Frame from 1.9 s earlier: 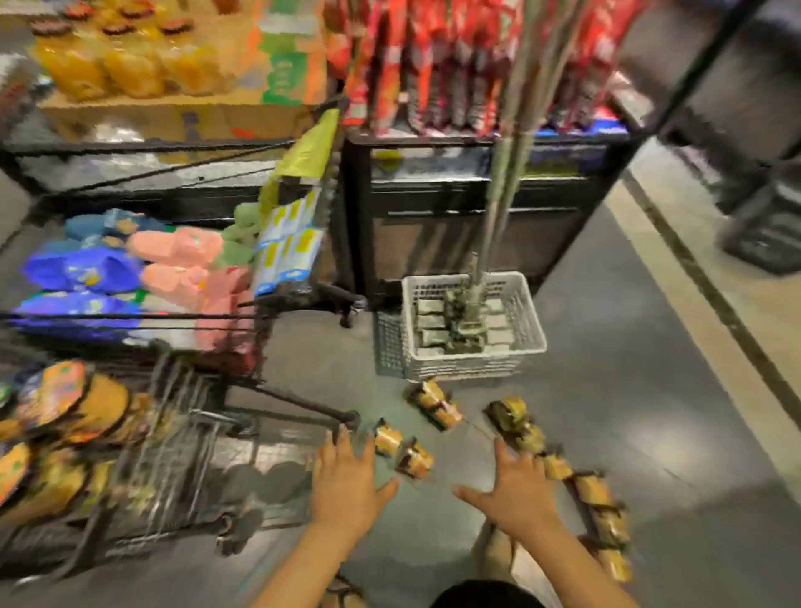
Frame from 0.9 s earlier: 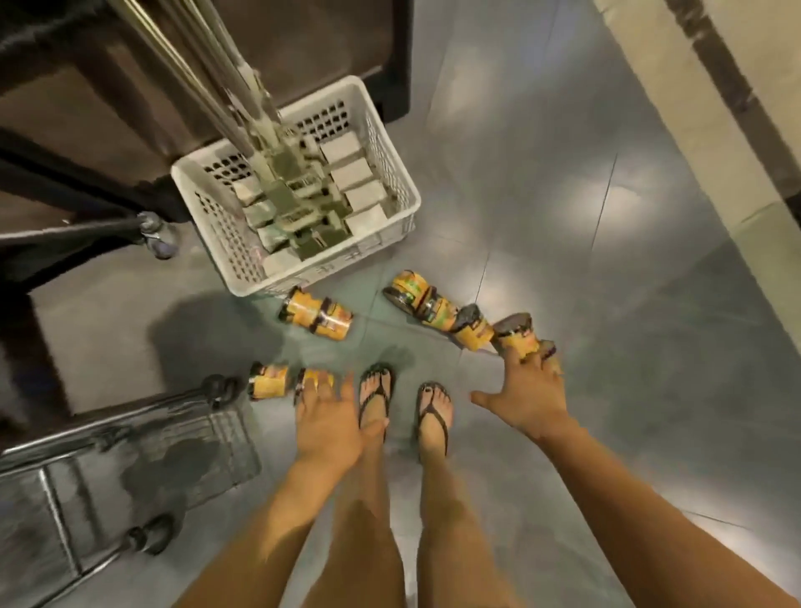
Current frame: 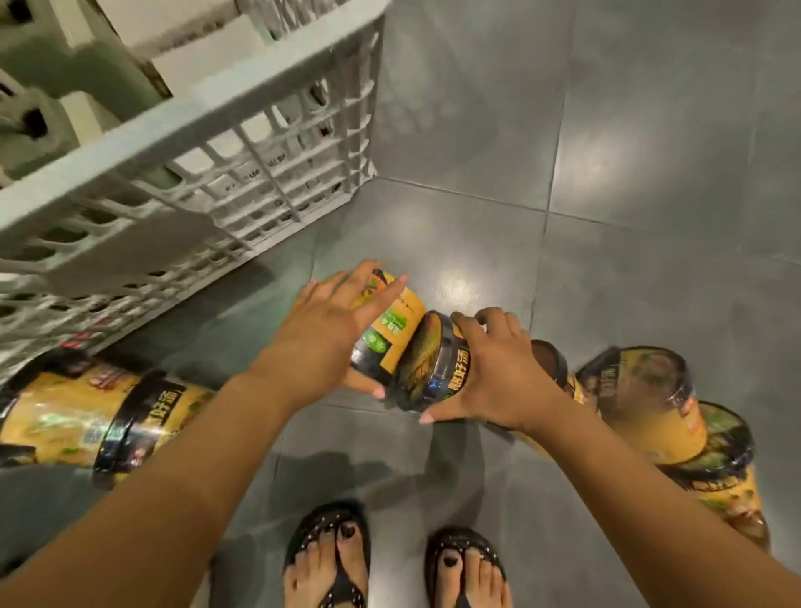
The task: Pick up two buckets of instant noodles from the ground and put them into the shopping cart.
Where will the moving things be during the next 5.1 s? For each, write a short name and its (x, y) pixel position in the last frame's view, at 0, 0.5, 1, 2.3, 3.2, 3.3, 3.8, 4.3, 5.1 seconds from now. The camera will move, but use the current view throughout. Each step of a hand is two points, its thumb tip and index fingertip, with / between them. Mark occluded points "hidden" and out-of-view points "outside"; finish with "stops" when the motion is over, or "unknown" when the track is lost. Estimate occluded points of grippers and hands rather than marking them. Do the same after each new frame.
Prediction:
yellow instant noodle bucket with green logo: (386, 326) (319, 315) (318, 321) hidden hidden hidden hidden hidden hidden
yellow instant noodle bucket with green logo: (437, 362) (420, 332) (446, 362) (775, 203) hidden hidden hidden hidden hidden
left hand: (384, 401)/(400, 271) (329, 269)/(296, 251) (357, 337)/(281, 243) unknown
right hand: (418, 419)/(448, 317) (395, 387)/(446, 307) (413, 409)/(513, 331) unknown

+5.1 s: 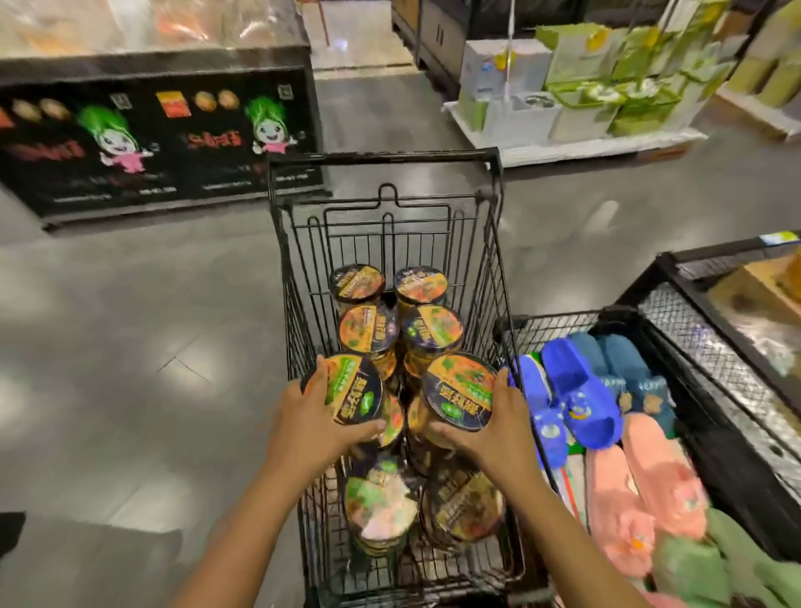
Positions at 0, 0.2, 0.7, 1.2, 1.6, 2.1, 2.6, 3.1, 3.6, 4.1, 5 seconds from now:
yellow instant noodle bucket with green logo: (345, 391) (356, 383) (367, 391) stops
yellow instant noodle bucket with green logo: (458, 395) (444, 385) (441, 394) (437, 403) stops
left hand: (387, 423)/(321, 353) (396, 405)/(333, 345) (396, 412)/(349, 356) outside/(313, 515) outside outside unknown
right hand: (432, 423)/(505, 363) (421, 400)/(487, 357) (415, 422)/(486, 366) outside/(458, 588) outside outside unknown

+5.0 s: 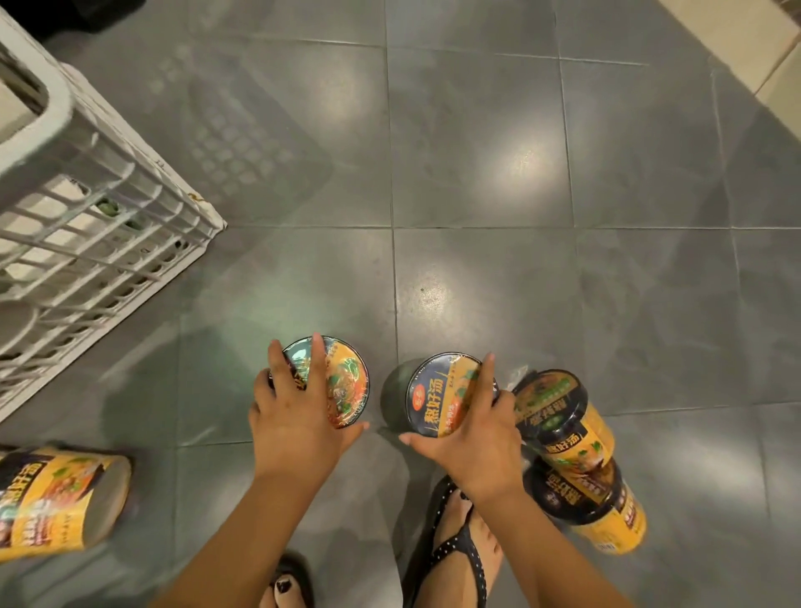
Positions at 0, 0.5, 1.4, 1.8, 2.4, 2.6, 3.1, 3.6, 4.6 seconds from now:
yellow instant noodle bucket with black lid: (325, 381) (215, 404) hidden hidden hidden hidden hidden hidden hidden
yellow instant noodle bucket with dark green lid: (448, 396) (465, 412) hidden hidden hidden hidden hidden hidden hidden
left hand: (367, 434)/(313, 340) (292, 529)/(168, 334) unknown
right hand: (400, 434)/(497, 351) (398, 515)/(531, 316) unknown

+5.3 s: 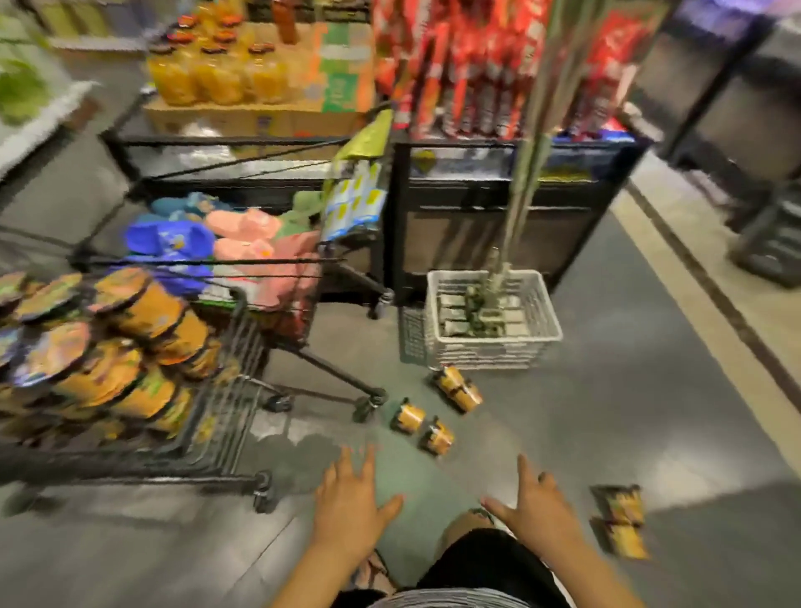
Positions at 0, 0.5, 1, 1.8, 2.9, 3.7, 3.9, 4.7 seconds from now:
yellow instant noodle bucket with green label: (623, 505) (623, 505) (623, 505) (623, 505) (625, 517) (661, 487) (710, 462) (688, 474)
yellow instant noodle bucket with red logo: (626, 540) (626, 540) (626, 540) (626, 540) (641, 575) (723, 553) (800, 538) outside
left hand: (405, 491)/(370, 438) (651, 539)/(613, 470) (793, 584)/(744, 511) (638, 509)/(616, 475) (626, 542)/(638, 517) (672, 516)/(681, 479) (727, 497)/(733, 451) (782, 527)/(691, 434)
right hand: (479, 494)/(521, 453) (736, 599)/(792, 603) outside (635, 534)/(665, 541) (625, 573)/(672, 597) (701, 545)/(765, 562) (778, 533)/outside outside

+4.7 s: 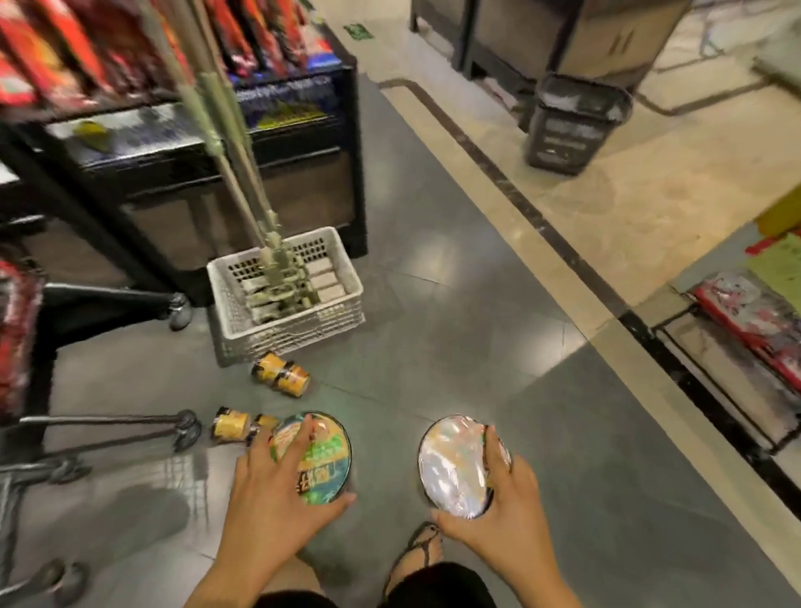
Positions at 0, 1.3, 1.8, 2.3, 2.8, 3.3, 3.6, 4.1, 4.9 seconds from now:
yellow instant noodle bucket with green label: (310, 458) outside outside outside outside outside outside outside hidden
yellow instant noodle bucket with red logo: (462, 465) outside outside outside outside outside outside outside hidden
left hand: (357, 495)/(309, 412) outside unknown
right hand: (430, 518)/(489, 422) outside outside outside outside outside outside outside (258, 394)/(312, 352)

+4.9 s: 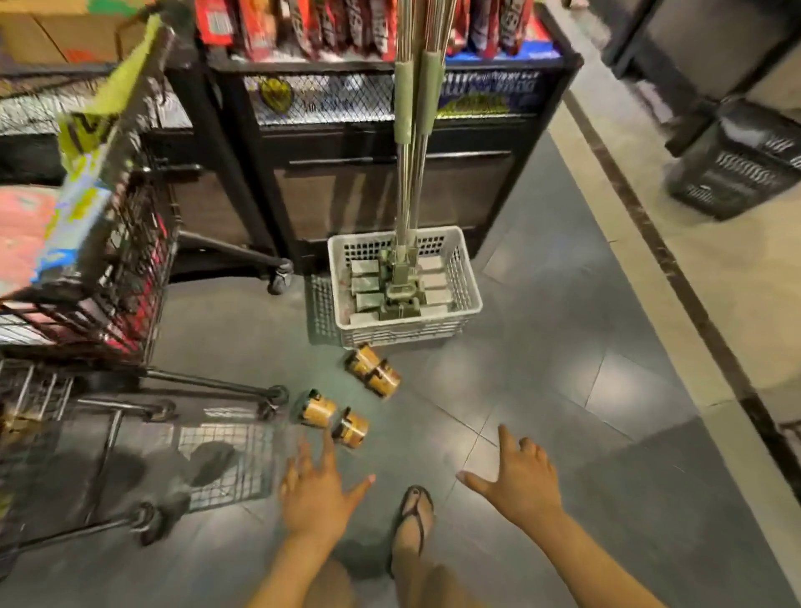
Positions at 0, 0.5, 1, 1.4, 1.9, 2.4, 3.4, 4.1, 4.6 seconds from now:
yellow instant noodle bucket with red label: (352, 429) (352, 429) (353, 425) (354, 431) (367, 443) (343, 404) (184, 492) outside outside
yellow instant noodle bucket with black rim: (383, 379) (383, 379) (376, 375) (390, 387) (394, 397) (392, 375) (318, 396) outside outside
left hand: (375, 468)/(322, 427) (368, 422)/(329, 404) (365, 419)/(344, 409) (372, 432)/(362, 411) (385, 451)/(362, 416) (363, 415)/(338, 381) (255, 515)/(116, 467) outside outside
right hand: (455, 468)/(502, 421) (395, 415)/(421, 388) (362, 385)/(386, 357) (379, 405)/(406, 378) (379, 412)/(411, 382) (378, 395)/(406, 358) (301, 476)/(325, 324) outside outside

